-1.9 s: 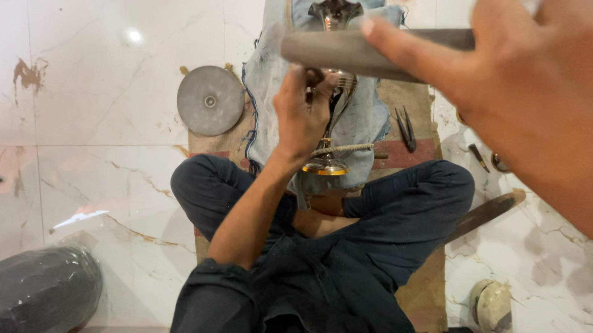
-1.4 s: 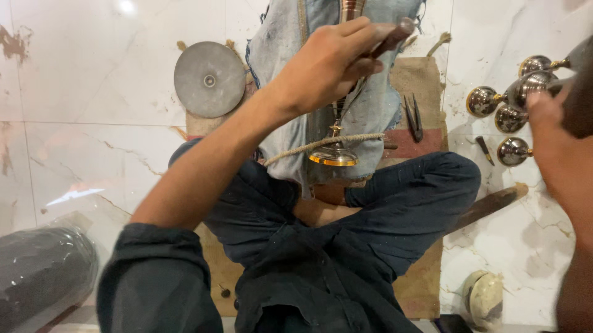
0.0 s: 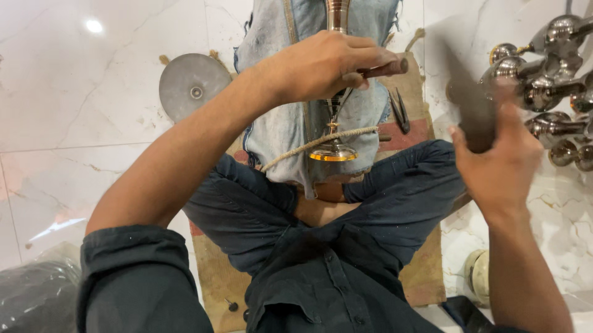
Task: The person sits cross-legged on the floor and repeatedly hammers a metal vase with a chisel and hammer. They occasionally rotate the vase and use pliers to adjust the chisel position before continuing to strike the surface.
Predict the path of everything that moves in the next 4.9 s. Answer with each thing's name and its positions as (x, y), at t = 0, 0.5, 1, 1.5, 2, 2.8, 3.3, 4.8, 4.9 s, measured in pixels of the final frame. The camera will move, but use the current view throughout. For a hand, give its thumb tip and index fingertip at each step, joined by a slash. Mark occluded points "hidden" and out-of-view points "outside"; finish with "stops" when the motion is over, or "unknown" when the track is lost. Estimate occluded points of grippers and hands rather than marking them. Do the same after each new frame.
long dark wooden mallet: (473, 106) (504, 97) (362, 78) (441, 68) (430, 62) (477, 140) (442, 130) (360, 41) (351, 45)
small brown chisel: (375, 71) (358, 61) (332, 65) (308, 68) (312, 72) (374, 86) (378, 46) (312, 77) (308, 78)
left hand: (362, 87)/(394, 53) (359, 77)/(373, 44) (327, 83)/(317, 72) (332, 71)/(311, 50) (329, 73)/(321, 59) (357, 97)/(381, 77) (367, 64)/(394, 20) (336, 71)/(324, 63) (331, 71)/(319, 65)
right hand: (456, 128)/(490, 114) (478, 136)/(497, 71) (417, 100)/(356, 49) (474, 81)/(413, 24) (460, 102)/(418, 22) (414, 150)/(466, 131) (398, 153)/(439, 122) (423, 46)/(304, 7) (406, 48)/(292, 4)

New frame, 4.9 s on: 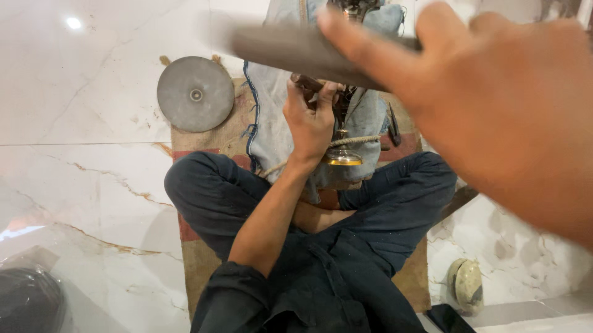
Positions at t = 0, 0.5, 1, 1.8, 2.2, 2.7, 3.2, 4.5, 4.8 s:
long dark wooden mallet: (371, 57) (415, 52) (400, 68) (448, 77) (486, 136) (412, 144) (378, 156) (478, 85) (454, 107)
small brown chisel: (309, 88) (311, 80) (301, 90) (352, 63) (366, 80) (373, 100) (310, 113) (370, 55) (375, 68)
left hand: (333, 83)/(321, 76) (332, 79)/(309, 65) (321, 80)/(306, 71) (347, 81)/(361, 52) (354, 92)/(379, 68) (361, 103)/(380, 93) (329, 117)/(317, 100) (360, 72)/(377, 44) (361, 79)/(381, 59)
right hand: (420, 63)/(319, 16) (452, 100)/(421, 31) (434, 77)/(391, 16) (438, 101)/(475, 46) (432, 143)/(492, 124) (394, 171)/(441, 148) (334, 179)/(369, 145) (440, 121)/(466, 72) (425, 136)/(475, 94)

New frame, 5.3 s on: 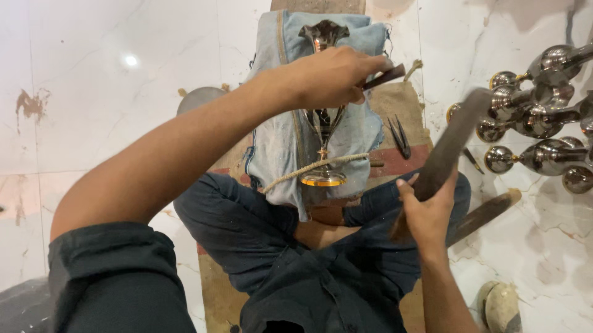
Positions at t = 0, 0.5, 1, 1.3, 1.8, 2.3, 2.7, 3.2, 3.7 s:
long dark wooden mallet: (443, 159) (476, 112) (453, 37) (484, 60) (464, 141) (414, 143) (546, 119) (438, 14) (472, 11)
small brown chisel: (374, 81) (379, 78) (333, 70) (355, 69) (384, 99) (390, 82) (386, 86) (336, 64) (330, 72)
left hand: (362, 92)/(389, 64) (368, 96)/(392, 69) (347, 87)/(337, 54) (357, 87)/(364, 52) (373, 113)/(401, 92) (375, 98)/(409, 67) (377, 101)/(409, 72) (355, 81)/(345, 49) (350, 83)/(334, 60)
right hand: (402, 183)/(448, 151) (446, 147)/(477, 100) (476, 75)/(459, 3) (488, 102)/(507, 40) (440, 169)/(486, 133) (413, 179)/(440, 132) (457, 150)/(504, 113) (504, 52)/outside (464, 56)/outside

